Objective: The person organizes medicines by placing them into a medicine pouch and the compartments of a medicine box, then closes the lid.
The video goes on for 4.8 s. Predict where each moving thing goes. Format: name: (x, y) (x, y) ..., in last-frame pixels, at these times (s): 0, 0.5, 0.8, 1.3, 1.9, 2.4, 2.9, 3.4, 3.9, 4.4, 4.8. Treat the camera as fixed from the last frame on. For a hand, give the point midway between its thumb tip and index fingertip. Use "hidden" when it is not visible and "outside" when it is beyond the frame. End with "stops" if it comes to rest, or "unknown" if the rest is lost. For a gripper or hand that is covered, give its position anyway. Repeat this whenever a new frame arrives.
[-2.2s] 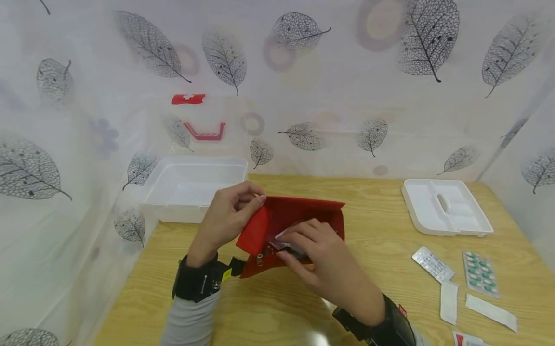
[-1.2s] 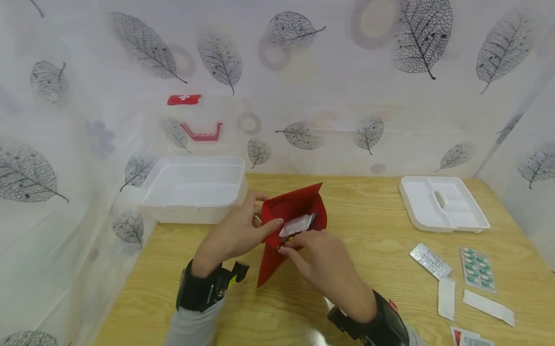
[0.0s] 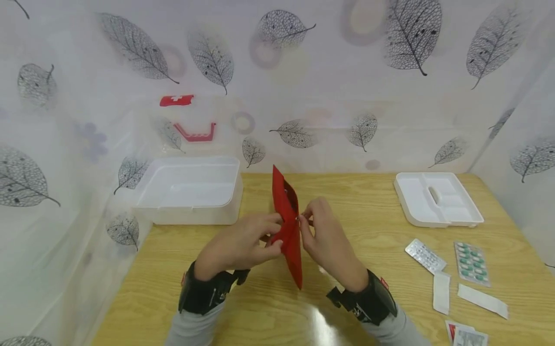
red zippered medicine pouch: (288, 226) (288, 234) (281, 228) (272, 223) (183, 164) (181, 180) (193, 188) (202, 190) stops
left hand: (279, 246) (243, 248) (231, 231) (218, 219) (123, 138) (135, 162) (154, 183) (184, 194) (232, 178) (370, 211) (414, 219)
right hand: (301, 221) (340, 195) (334, 202) (326, 203) (243, 162) (222, 167) (228, 173) (231, 189) (333, 200) (484, 194) (481, 196)

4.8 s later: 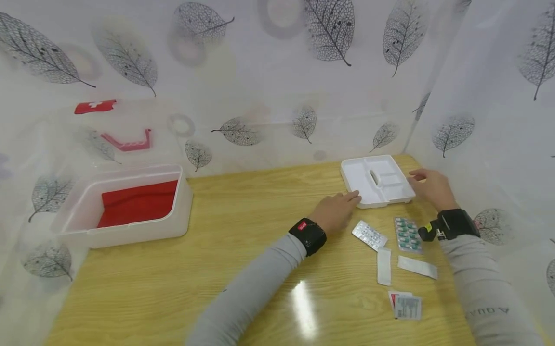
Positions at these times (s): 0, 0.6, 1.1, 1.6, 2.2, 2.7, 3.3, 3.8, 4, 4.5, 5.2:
white compartment tray: (377, 181) (344, 188) (291, 213) (272, 243) stops
silver blister pack: (369, 235) (369, 235) (369, 235) (369, 235) (361, 230) (343, 221) (282, 214) (282, 219) stops
left hand: (355, 204) (320, 216) (262, 247) (238, 280) (236, 227) (239, 234) stops
right hand: (410, 176) (375, 188) (322, 221) (305, 252) (357, 230) (339, 222) (277, 218) (280, 222) (285, 222) (361, 218) (403, 227)

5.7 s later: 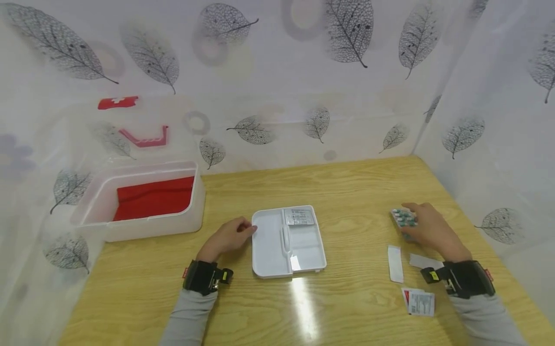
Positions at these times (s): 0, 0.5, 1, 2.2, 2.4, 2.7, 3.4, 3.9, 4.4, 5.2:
green capsule blister pack: (404, 218) (345, 211) (272, 228) (262, 251) stops
white wrapped adhesive bandage: (395, 263) (395, 263) (395, 263) (395, 263) (395, 263) (395, 263) (395, 263) (373, 239) (303, 220) (299, 234)
right hand: (402, 218) (336, 212) (265, 233) (260, 244) (287, 240) (348, 238) (395, 254) (371, 232) (312, 223) (293, 232)

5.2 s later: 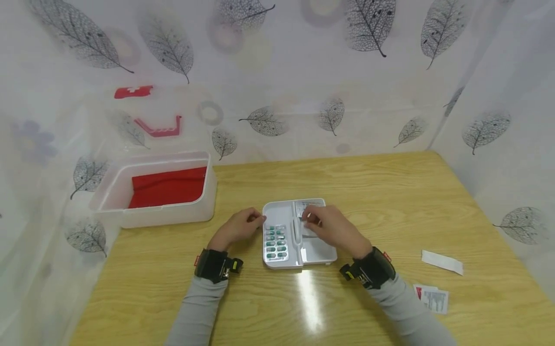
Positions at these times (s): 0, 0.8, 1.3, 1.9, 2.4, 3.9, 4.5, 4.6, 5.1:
white wrapped adhesive bandage: (442, 261) (442, 261) (442, 261) (440, 262) (397, 239) (310, 230) stops
right hand: (305, 225) (364, 231) (438, 251) (432, 257) (393, 235) (306, 228) (307, 231) (310, 229) (348, 240)

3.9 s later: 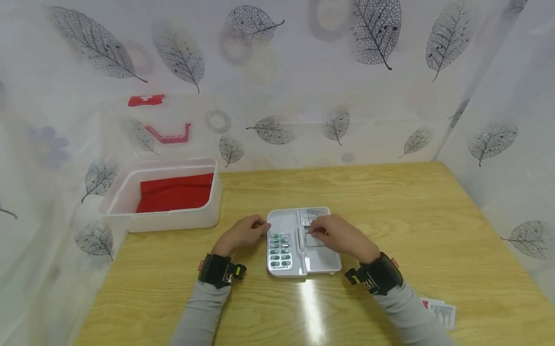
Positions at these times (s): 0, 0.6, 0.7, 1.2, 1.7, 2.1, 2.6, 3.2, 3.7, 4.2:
white and red wipe sachets: (441, 313) (441, 313) (441, 313) (441, 313) (441, 313) (441, 313) (440, 311) (438, 309) (423, 310) (349, 261)
right hand: (311, 236) (312, 238) (315, 237) (353, 248) (319, 253) (318, 248) (359, 253) (427, 295) (414, 299) (351, 256)

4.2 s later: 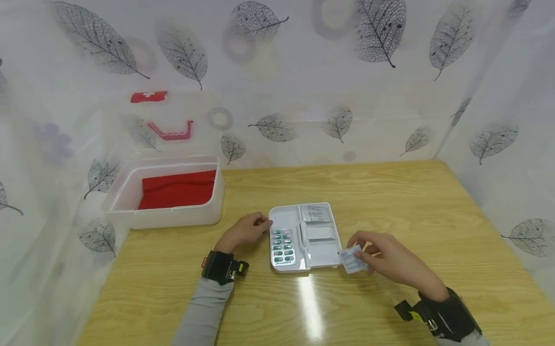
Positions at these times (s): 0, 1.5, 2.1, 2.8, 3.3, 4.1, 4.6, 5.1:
white compartment tray: (304, 237) (304, 237) (281, 232) (157, 175) (134, 173) (138, 175) (131, 173) (135, 176)
white and red wipe sachets: (353, 259) (146, 190) stops
left hand: (270, 225) (269, 242) (247, 243) (127, 191) (99, 187) (104, 188) (100, 189) (106, 194)
right hand: (353, 254) (334, 233) (317, 224) (190, 189) (165, 194) (165, 201) (164, 200) (166, 206)

